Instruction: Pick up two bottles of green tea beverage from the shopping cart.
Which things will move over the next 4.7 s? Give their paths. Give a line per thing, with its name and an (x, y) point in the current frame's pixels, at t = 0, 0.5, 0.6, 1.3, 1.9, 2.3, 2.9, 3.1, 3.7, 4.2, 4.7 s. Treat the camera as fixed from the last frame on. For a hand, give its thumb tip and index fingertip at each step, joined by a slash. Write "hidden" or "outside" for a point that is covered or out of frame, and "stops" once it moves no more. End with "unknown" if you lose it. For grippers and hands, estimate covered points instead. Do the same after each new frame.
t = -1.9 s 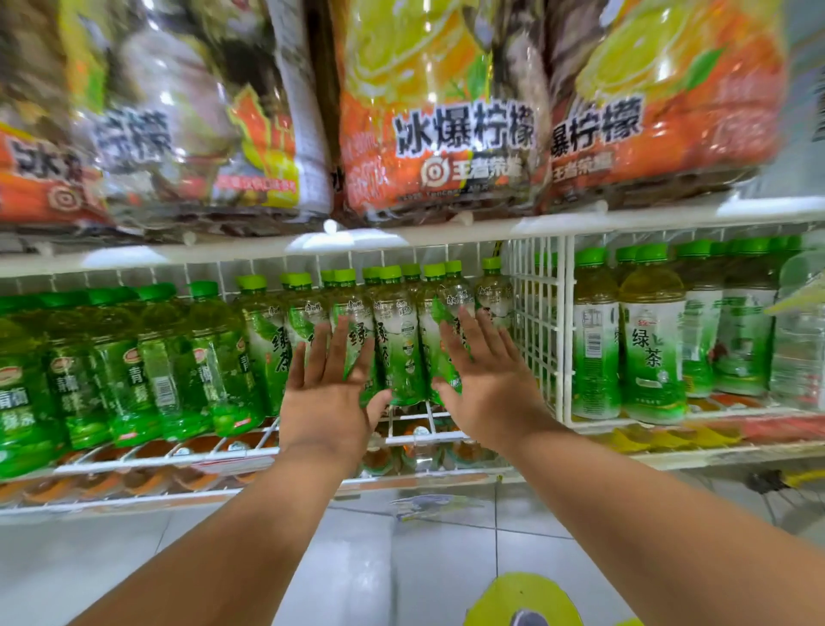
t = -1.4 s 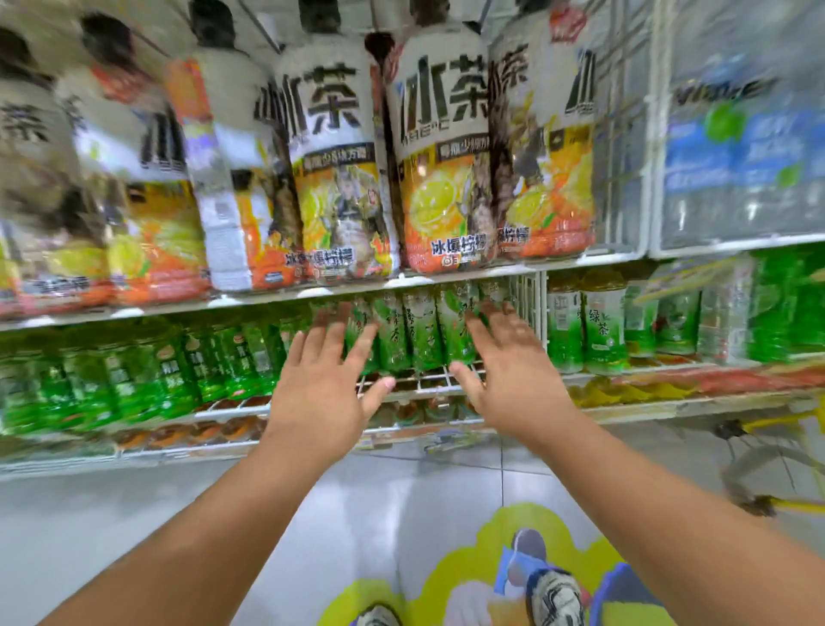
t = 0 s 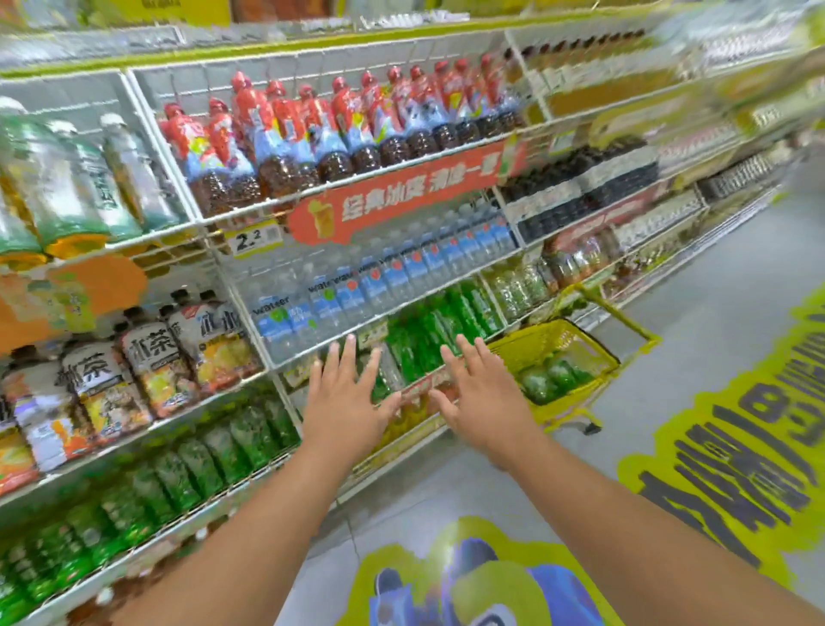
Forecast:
green tea bottle: hidden hidden hidden hidden hidden (541, 380) (541, 380) (541, 380) (541, 380) (537, 381) (552, 329)
green tea bottle: hidden hidden hidden hidden hidden (563, 368) (563, 368) (563, 368) (563, 368) (560, 372) (571, 319)
left hand: (404, 386)/(381, 342) (565, 340)/(539, 302) (577, 322)/(554, 288) (618, 269)/(599, 250) (607, 284)/(578, 276) (575, 316)/(549, 309) (558, 367)/(532, 361) (558, 375)/(530, 369) (552, 391)/(524, 385) (546, 383)/(531, 389) (560, 334)/(547, 333)
right hand: (438, 386)/(453, 341) (600, 352)/(616, 320) (613, 333)/(627, 309) (643, 273)/(644, 261) (620, 276)/(608, 263) (588, 306)/(578, 296) (566, 357)/(559, 348) (564, 365)/(558, 354) (562, 376)/(563, 370) (558, 378)/(561, 372) (567, 328)/(566, 323)

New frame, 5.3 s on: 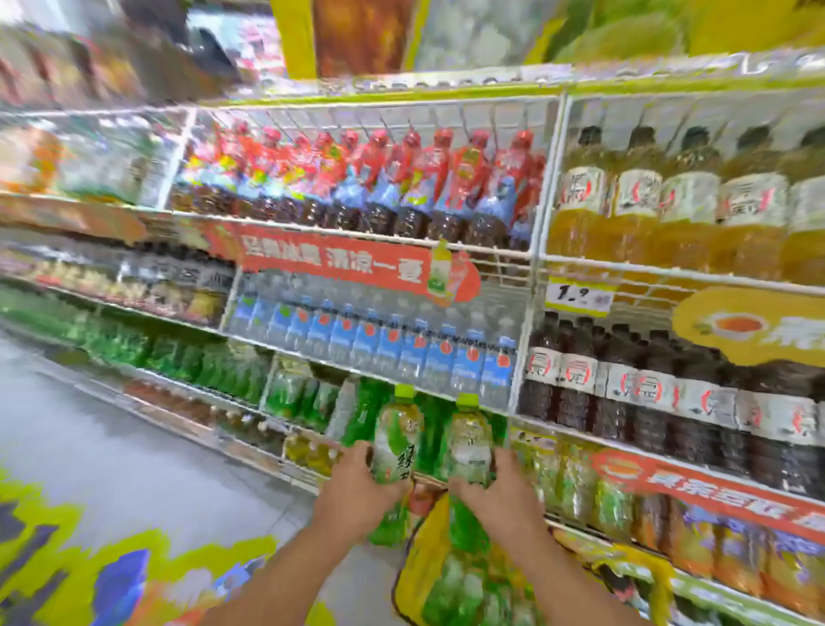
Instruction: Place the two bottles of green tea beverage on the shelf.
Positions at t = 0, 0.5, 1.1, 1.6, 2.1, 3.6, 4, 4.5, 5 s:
green tea bottle: (396, 462) (44, 509) outside outside outside (158, 363) (190, 366) (208, 363) (213, 365)
green tea bottle: (468, 470) (262, 536) outside outside outside (177, 372) (219, 374) (243, 369) (260, 375)
left hand: (414, 481)/(385, 466) (92, 535)/(43, 515) outside outside outside (159, 372)/(157, 365) (192, 375)/(188, 368) (212, 368)/(207, 362) (214, 367)/(217, 361)
right hand: (447, 476)/(471, 463) (217, 554)/(258, 502) outside outside outside (172, 377)/(187, 373) (213, 374)/(233, 374) (238, 371)/(250, 367) (254, 375)/(274, 373)

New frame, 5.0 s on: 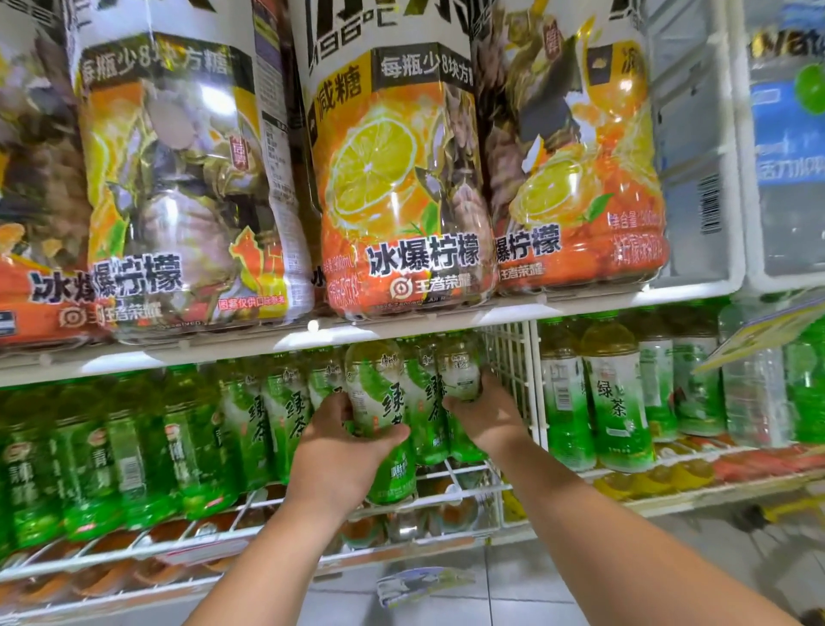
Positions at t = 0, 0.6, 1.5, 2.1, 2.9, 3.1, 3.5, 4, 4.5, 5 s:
green tea bottle: (382, 418) (382, 417) (439, 418) (472, 398) (450, 401) (450, 399) (449, 401) (449, 401) (449, 401) hidden
left hand: (409, 423)/(355, 403) (408, 420)/(355, 394) (379, 447)/(346, 389) (376, 461)/(349, 405) (373, 449)/(343, 385) (371, 448)/(342, 383) (350, 455)/(323, 388) (350, 525)/(306, 430) outside/(330, 503) unknown
right hand: (443, 395)/(470, 371) (443, 392)/(485, 361) (417, 398)/(436, 379) (450, 377)/(487, 377) (421, 391)/(462, 368) (424, 394)/(476, 369) (416, 428)/(445, 363) (422, 520)/(450, 424) outside/(573, 464) unknown

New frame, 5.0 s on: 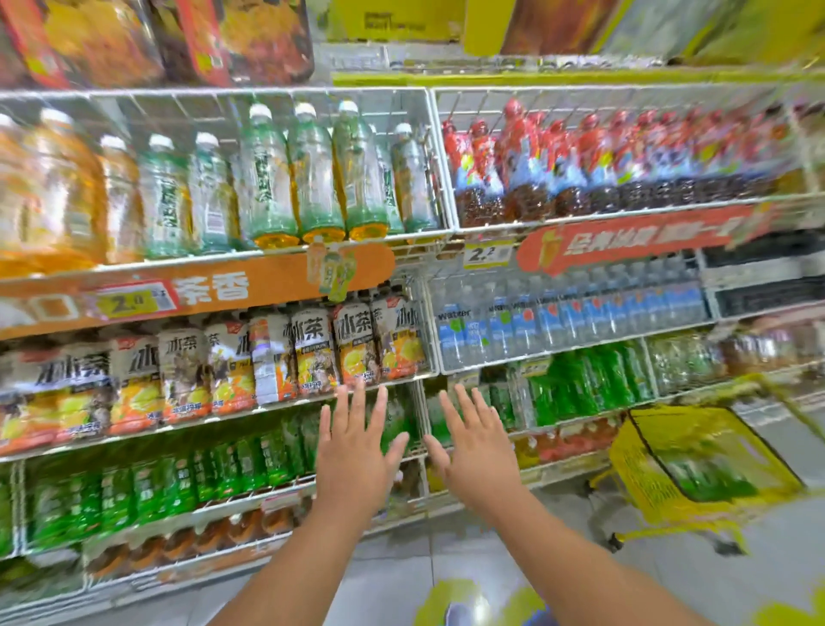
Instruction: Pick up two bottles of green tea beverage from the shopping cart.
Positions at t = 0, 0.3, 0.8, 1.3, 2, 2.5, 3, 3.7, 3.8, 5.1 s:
green tea bottle: hidden hidden hidden hidden hidden hidden hidden (694, 449) (694, 449) (674, 452)
left hand: (402, 429)/(379, 385) (443, 452)/(421, 394) (685, 498)/(644, 419) outside outside outside (787, 385)/(753, 363) (707, 444)/(677, 427) (695, 450)/(667, 432) (688, 460)/(652, 453)
right hand: (428, 432)/(445, 388) (475, 461)/(500, 410) (741, 527)/(770, 465) outside outside outside (813, 403)/(798, 383) (739, 449)/(733, 430) (732, 453)/(727, 434) (731, 453)/(731, 442)

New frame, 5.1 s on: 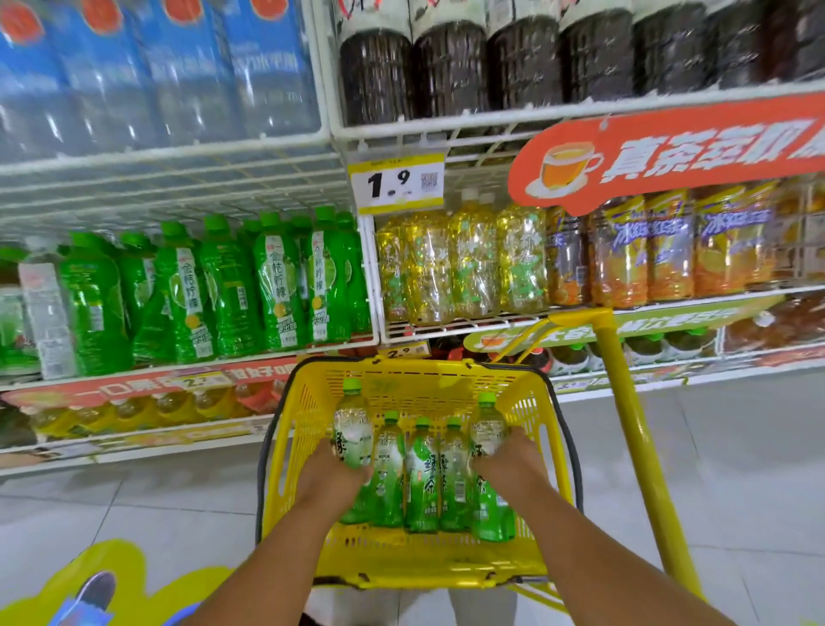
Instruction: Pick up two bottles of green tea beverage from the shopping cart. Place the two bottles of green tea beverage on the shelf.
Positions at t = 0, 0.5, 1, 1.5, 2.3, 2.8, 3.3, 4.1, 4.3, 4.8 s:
green tea bottle: (353, 448) (337, 359) hidden hidden hidden hidden hidden hidden hidden hidden
green tea bottle: (490, 463) (574, 375) hidden hidden hidden hidden hidden hidden hidden hidden
left hand: (373, 467)/(333, 440) (389, 404)/(346, 376) unknown
right hand: (473, 463)/(504, 436) (524, 375)/(564, 308) unknown

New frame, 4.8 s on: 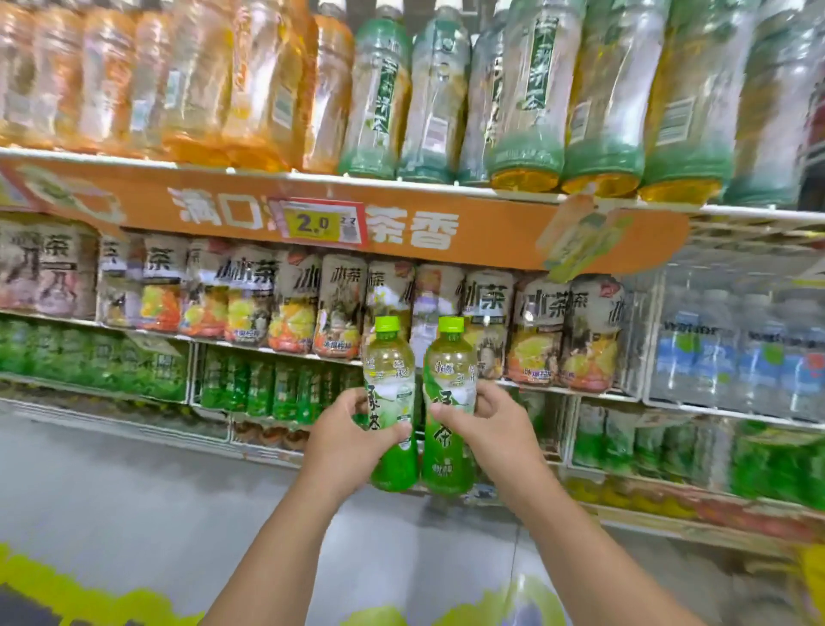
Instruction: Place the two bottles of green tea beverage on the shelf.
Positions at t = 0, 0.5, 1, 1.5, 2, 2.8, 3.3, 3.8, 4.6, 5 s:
green tea bottle: (391, 403) (374, 448) (402, 429) (420, 405) (423, 395) (420, 402) (420, 402) (420, 402) hidden hidden
green tea bottle: (449, 405) (410, 461) (437, 441) (440, 411) (445, 405) (444, 404) (444, 404) hidden hidden hidden
left hand: (410, 427)/(376, 398) (391, 466)/(371, 443) (415, 439)/(394, 421) (431, 411)/(417, 398) (432, 402)/(411, 390) (428, 412)/(409, 384) (414, 427)/(394, 387) (385, 432)/(370, 381) (480, 480)/(477, 399) outside/(796, 547)
right hand: (429, 415)/(443, 391) (410, 465)/(421, 446) (435, 441)/(450, 432) (436, 400)/(458, 394) (438, 395)/(463, 390) (440, 401)/(466, 393) (419, 422)/(448, 392) (396, 430)/(426, 386) (520, 499)/(578, 451) outside

